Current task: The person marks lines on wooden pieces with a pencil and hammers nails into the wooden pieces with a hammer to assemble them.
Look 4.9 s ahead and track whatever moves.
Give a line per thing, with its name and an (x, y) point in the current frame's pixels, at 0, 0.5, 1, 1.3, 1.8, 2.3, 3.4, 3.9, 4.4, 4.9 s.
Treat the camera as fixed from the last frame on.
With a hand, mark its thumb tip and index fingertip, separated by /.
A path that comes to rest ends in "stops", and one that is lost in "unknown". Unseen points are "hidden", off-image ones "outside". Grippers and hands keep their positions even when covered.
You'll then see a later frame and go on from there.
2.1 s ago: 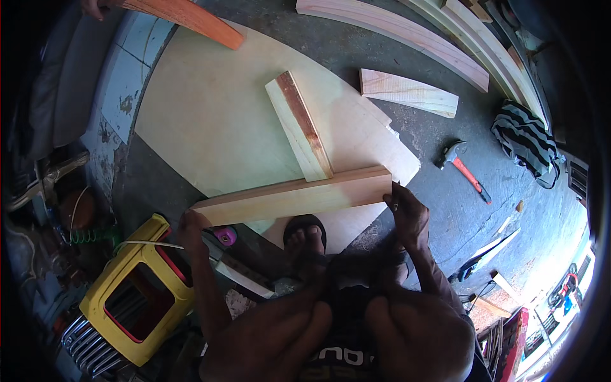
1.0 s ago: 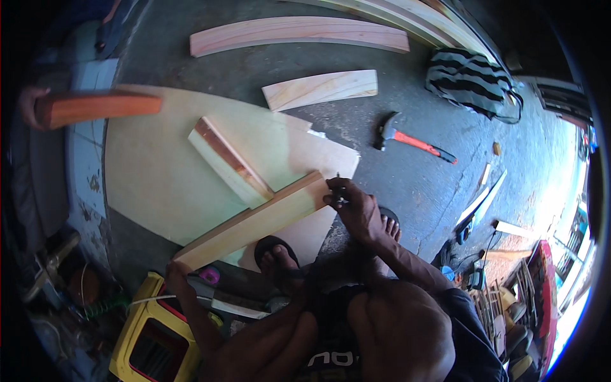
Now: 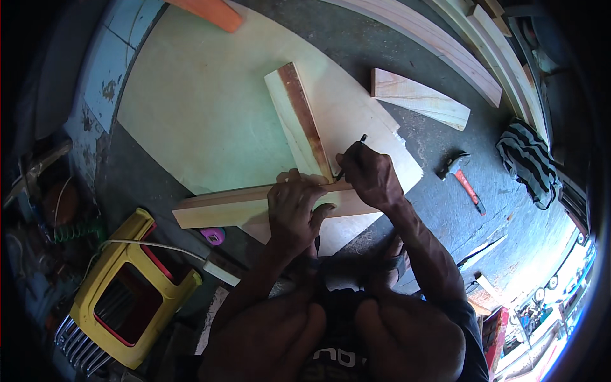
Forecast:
T-shaped wooden assembly: (313, 166) (312, 168) (312, 167) (315, 167) (296, 134) (286, 121) stops
long wooden plank: (279, 208) (277, 211) (278, 209) (279, 208) (275, 168) (305, 192) (308, 179) stops
short tapered wooden block: (420, 98) (420, 98) (420, 98) (420, 98) (420, 98) (420, 98) (286, 196) (295, 189) (282, 176) (285, 186)
dark pencil: (351, 158) (349, 160) (349, 161) (357, 156) (356, 121) (399, 171) (473, 223) (421, 205) (434, 215) (434, 215)
left hand: (333, 206)/(321, 191) (332, 208)/(321, 192) (332, 209)/(321, 192) (334, 211)/(322, 190) (267, 180)/(259, 150) (304, 206)/(303, 190) (331, 207)/(319, 184) (336, 198)/(331, 182) (323, 188)/(318, 173) (338, 195)/(335, 180)
right hand: (342, 157)/(347, 162) (342, 163)/(347, 167) (341, 164)/(345, 168) (354, 163)/(355, 162) (360, 164)/(351, 132) (388, 194)/(392, 171) (446, 229)/(449, 206) (415, 210)/(423, 196) (524, 170)/(524, 162) (512, 143)/(511, 139)

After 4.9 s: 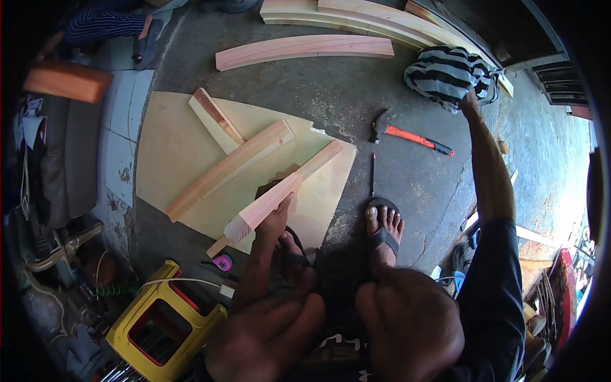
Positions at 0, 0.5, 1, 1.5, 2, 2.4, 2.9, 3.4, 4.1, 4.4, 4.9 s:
short tapered wooden block: (263, 206) (269, 209) (261, 205) (255, 206) (268, 202) (268, 205) (270, 205) (268, 201) (215, 176) (154, 143) (176, 153)
left hand: (291, 193)/(284, 183) (293, 193)/(287, 182) (287, 193)/(284, 183) (284, 193)/(276, 183) (295, 191)/(292, 181) (297, 187)/(293, 178) (297, 189)/(291, 179) (293, 192)/(290, 181) (256, 184)/(249, 175) (177, 142)/(180, 145) (249, 172)/(224, 139)
right hand: (451, 77)/(450, 75) (453, 82)/(453, 81) (458, 71)/(456, 70) (481, 96)/(474, 92) (470, 74)/(468, 72) (497, 114)/(500, 111) (328, 171)/(323, 158) (486, 118)/(478, 120) (449, 66)/(448, 63) (469, 80)/(468, 77) (441, 150)/(434, 145)

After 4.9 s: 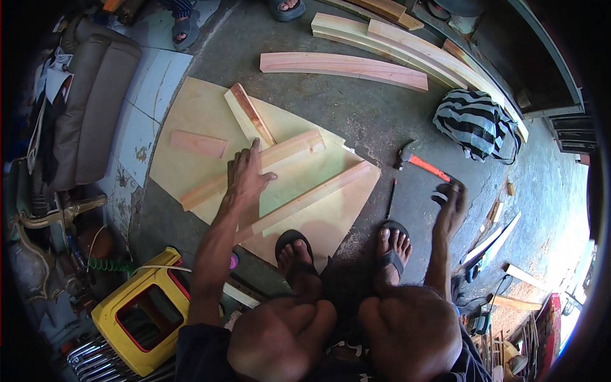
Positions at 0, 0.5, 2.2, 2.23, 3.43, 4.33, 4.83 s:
T-shaped wooden assembly: (265, 155) (217, 180) (295, 210) (294, 210) (303, 227) (262, 207) (298, 128)
steel nail: hidden (381, 164) (330, 184) (330, 184) (335, 187) (343, 181) (390, 163)
left hand: (274, 176)/(255, 140) (206, 230)/(208, 200) (256, 266)/(258, 244) (255, 266)/(257, 244) (259, 269)/(266, 235) (245, 256)/(242, 228) (273, 154)/(279, 133)
right hand: (456, 185)/(450, 179) (390, 178)/(384, 167) (339, 187)/(337, 182) (339, 187)/(337, 182) (333, 191)/(333, 186) (342, 185)/(339, 178) (391, 160)/(394, 155)

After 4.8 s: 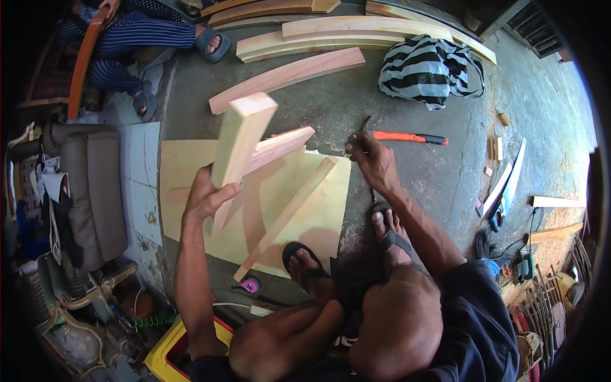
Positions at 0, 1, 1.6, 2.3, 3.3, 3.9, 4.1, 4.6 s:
T-shaped wooden assembly: (243, 158) (254, 159) (248, 160) (260, 139) (263, 129) stops
orange-handled claw hammer: (400, 137) (400, 137) (400, 137) (400, 137) (385, 152) (374, 142) (352, 123) (312, 94)
steel nail: (350, 149) (312, 119) (314, 122) (318, 113) (311, 110) (291, 100) (291, 101) (302, 104)
left hand: (231, 189)/(235, 167) (250, 181)/(242, 163) (229, 192)/(244, 158) (311, 109)/(314, 105) (303, 100)/(305, 100) (294, 102)/(297, 99) (299, 100)/(303, 100) (307, 106)/(306, 107)
right hand: (349, 146)/(353, 139) (313, 120)/(314, 116) (314, 122)/(317, 118) (321, 120)/(321, 111) (387, 161)/(392, 153) (375, 155)/(381, 148) (354, 135)/(360, 129) (327, 113)/(322, 90)

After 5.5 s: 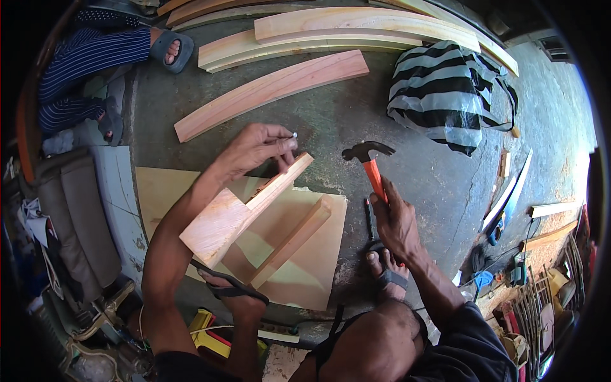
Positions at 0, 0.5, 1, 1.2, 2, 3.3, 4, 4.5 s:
T-shaped wooden assembly: (232, 216) (230, 216) (234, 217) (235, 224) (238, 216) (266, 222) (249, 218) (209, 209)
orange-handled claw hammer: (374, 178) (366, 186) (361, 177) (359, 162) (351, 176) (407, 232) (388, 199) (393, 222)
steel nail: (293, 138) (301, 142) (304, 153) (301, 157) (304, 159) (312, 156) (285, 256) (285, 256)
left hand: (292, 142)/(297, 142) (303, 149)/(306, 147) (304, 158)/(308, 153) (301, 159)/(306, 155) (302, 162)/(309, 160) (293, 162)/(315, 154) (229, 195)/(250, 168) (208, 271)/(208, 235)
right hand: (376, 199)/(381, 178) (367, 209)/(371, 185) (356, 196)/(363, 162) (351, 193)/(358, 156) (354, 202)/(362, 173) (355, 228)/(352, 208) (387, 217)/(390, 202) (394, 236)/(394, 218)

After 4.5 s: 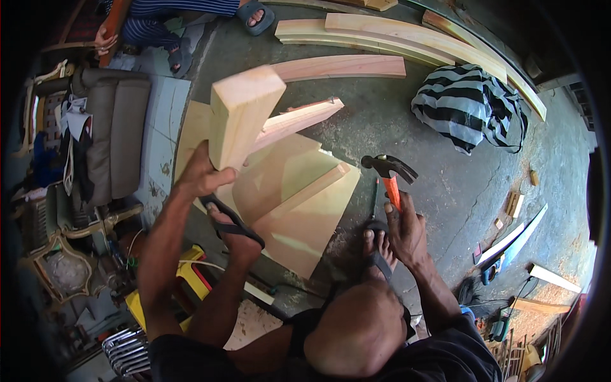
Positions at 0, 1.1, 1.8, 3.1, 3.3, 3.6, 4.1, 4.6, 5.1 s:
T-shaped wooden assembly: (252, 130) (238, 215) (245, 217) (241, 225) (245, 227) (245, 228) (245, 229) (254, 238) (253, 238)
orange-handled claw hammer: (392, 191) (369, 204) (369, 206) (358, 204) (358, 204) (360, 204) (359, 204) (336, 209) (328, 209)
left hand: (231, 173)/(243, 150) (212, 255)/(218, 242) (216, 258)/(221, 246) (218, 264)/(223, 245) (218, 264)/(225, 243) (218, 265)/(228, 240) (218, 264)/(226, 241) (226, 268)/(232, 230) (222, 266)/(230, 231)
right hand: (391, 208)/(396, 193) (366, 220)/(372, 207) (369, 222)/(373, 211) (356, 224)/(363, 207) (357, 224)/(363, 208) (358, 225)/(364, 208) (360, 222)/(364, 205) (339, 225)/(342, 209) (326, 229)/(329, 213)

